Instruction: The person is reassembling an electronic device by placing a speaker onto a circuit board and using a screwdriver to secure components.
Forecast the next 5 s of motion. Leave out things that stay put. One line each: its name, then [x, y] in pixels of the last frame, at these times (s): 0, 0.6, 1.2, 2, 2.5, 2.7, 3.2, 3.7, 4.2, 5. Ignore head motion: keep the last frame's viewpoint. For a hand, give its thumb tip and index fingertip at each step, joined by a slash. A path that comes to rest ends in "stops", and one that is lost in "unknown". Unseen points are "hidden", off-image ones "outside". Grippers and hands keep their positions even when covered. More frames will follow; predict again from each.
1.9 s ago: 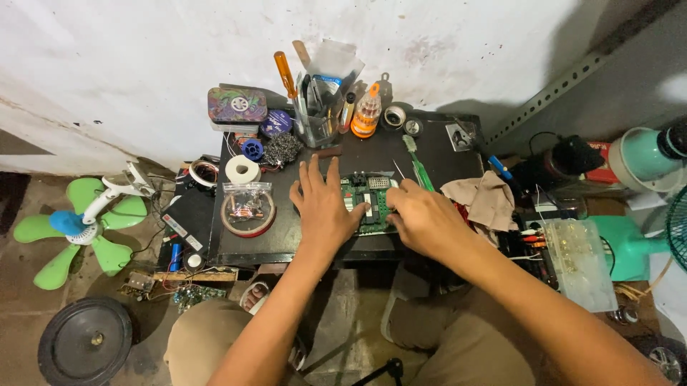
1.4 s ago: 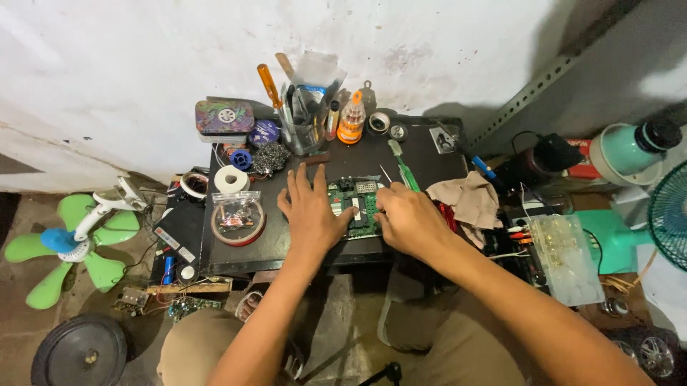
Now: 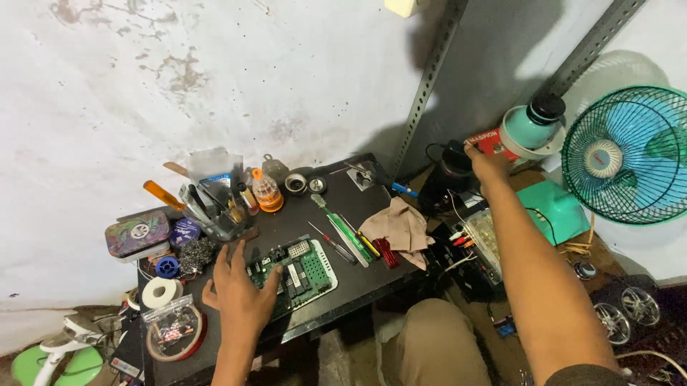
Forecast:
black power adapter: [458, 153] [461, 152] [471, 140] [447, 54] [427, 15] [424, 15] [422, 19] stops
black power cable with plug: hidden hidden hidden hidden hidden hidden hidden [446, 103] [445, 114] [526, 171]
left hand: [280, 270]/[242, 246] [279, 270]/[240, 245] [279, 271]/[240, 246] [275, 270]/[235, 247] [275, 272]/[235, 246] [276, 271]/[234, 247] [276, 271]/[238, 245] [272, 269]/[234, 243] [285, 267]/[264, 239] [517, 252]/[504, 216]
right hand: [471, 146]/[479, 154] [455, 146]/[473, 162] [467, 148]/[488, 154] [427, 76]/[462, 30] [410, 34]/outside [406, 36]/outside [398, 23]/[419, 10] [488, 167]/[488, 162] [468, 176]/[467, 172] [525, 178]/[524, 168]

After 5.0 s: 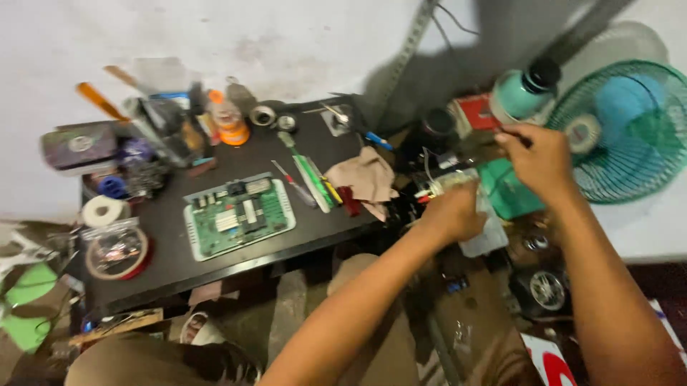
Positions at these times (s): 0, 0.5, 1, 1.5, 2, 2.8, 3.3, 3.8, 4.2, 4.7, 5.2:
green circuit board in white case: [239, 218] [239, 218] [239, 218] [239, 218] [239, 218] [239, 218] [250, 215] [251, 219] [246, 219] [258, 224] [258, 224]
black power cable with plug: [505, 133] [505, 189] [504, 203] [537, 190] [466, 169] [294, 164] [269, 166] [276, 144] [290, 109] [343, 89] [387, 94]
small tube with black cap: [207, 127] [207, 127] [207, 127] [207, 127] [207, 127] [207, 127] [207, 127] [207, 127] [207, 127] [207, 127] [263, 167]
left hand: [480, 217]/[475, 180] [507, 187]/[505, 204] [500, 204]/[498, 209] [499, 186]/[483, 172] [439, 201]/[457, 211] [244, 157]/[262, 137] [203, 250]/[195, 237] [201, 250]/[199, 237] [191, 246]/[190, 232] [196, 255]/[194, 246] [249, 173]/[250, 168]
right hand: [502, 140]/[504, 129] [533, 204]/[509, 179] [518, 212]/[511, 207] [577, 195]/[566, 192] [505, 126]/[485, 122] [308, 188]/[302, 184] [266, 157]/[253, 155] [267, 150]/[259, 144] [287, 116]/[282, 107] [333, 94]/[334, 86] [375, 99]/[379, 88]

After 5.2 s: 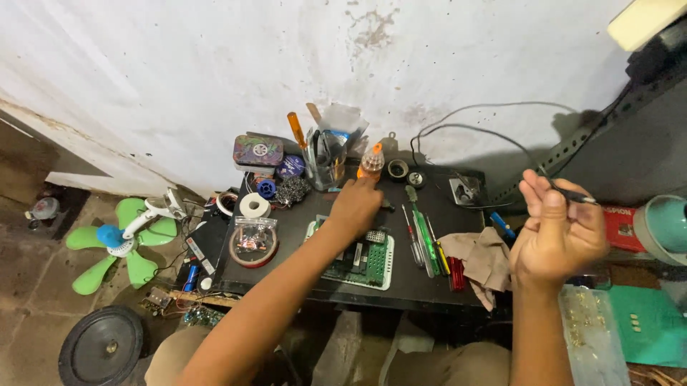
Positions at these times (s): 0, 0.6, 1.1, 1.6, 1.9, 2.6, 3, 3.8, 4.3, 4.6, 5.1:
green circuit board in white case: [360, 258] [360, 258] [360, 258] [360, 258] [360, 258] [352, 250] stops
black power cable with plug: [564, 192] [650, 204] [636, 231] [634, 224] [478, 206] [401, 233] [402, 235] [390, 281] [397, 220] [394, 219] [392, 217]
small tube with black cap: [384, 204] [364, 173] hidden hidden hidden [356, 166] stops
left hand: [370, 204]/[371, 200] [358, 187]/[356, 183] [355, 169]/[355, 158] [358, 168]/[355, 147] [362, 168]/[360, 137] [314, 282]/[298, 267] [312, 268]/[304, 258] [323, 229]/[314, 219] [322, 216]/[318, 218] [325, 212]/[323, 221] [324, 207]/[325, 221]
right hand: [553, 194]/[564, 186] outside/[684, 237] [655, 245]/[649, 232] [649, 228]/[648, 208] [468, 219]/[463, 213] [402, 240]/[404, 249] [400, 246]/[401, 246] [390, 292]/[397, 299] [405, 225]/[402, 222] [399, 224]/[399, 222] [398, 221]/[398, 222]

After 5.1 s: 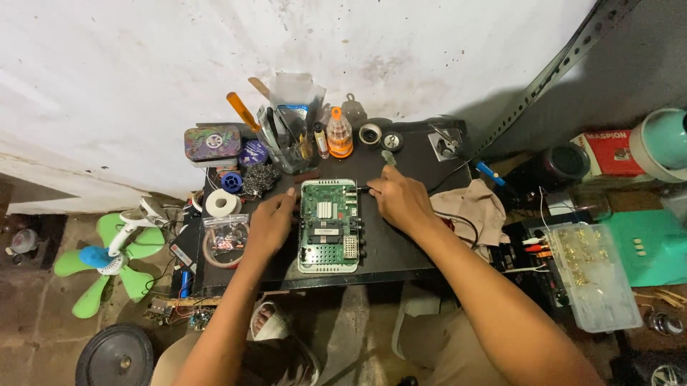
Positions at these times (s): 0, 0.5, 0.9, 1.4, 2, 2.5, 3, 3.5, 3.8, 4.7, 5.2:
left hand: [291, 191]/[298, 205] [290, 191]/[302, 207] [290, 204]/[296, 201] [287, 204]/[294, 195] [286, 203]/[294, 192] [284, 203]/[291, 190] [285, 204]/[290, 192] [285, 204]/[290, 193] [287, 205]/[295, 194] [285, 212]/[299, 190] [284, 214]/[298, 188]
right hand: [374, 190]/[375, 191] [371, 185]/[372, 189] [368, 185]/[363, 181] [369, 185]/[364, 179] [369, 184]/[365, 179] [371, 177]/[370, 175] [373, 174]/[371, 174] [372, 174]/[371, 174] [372, 180]/[368, 178] stops

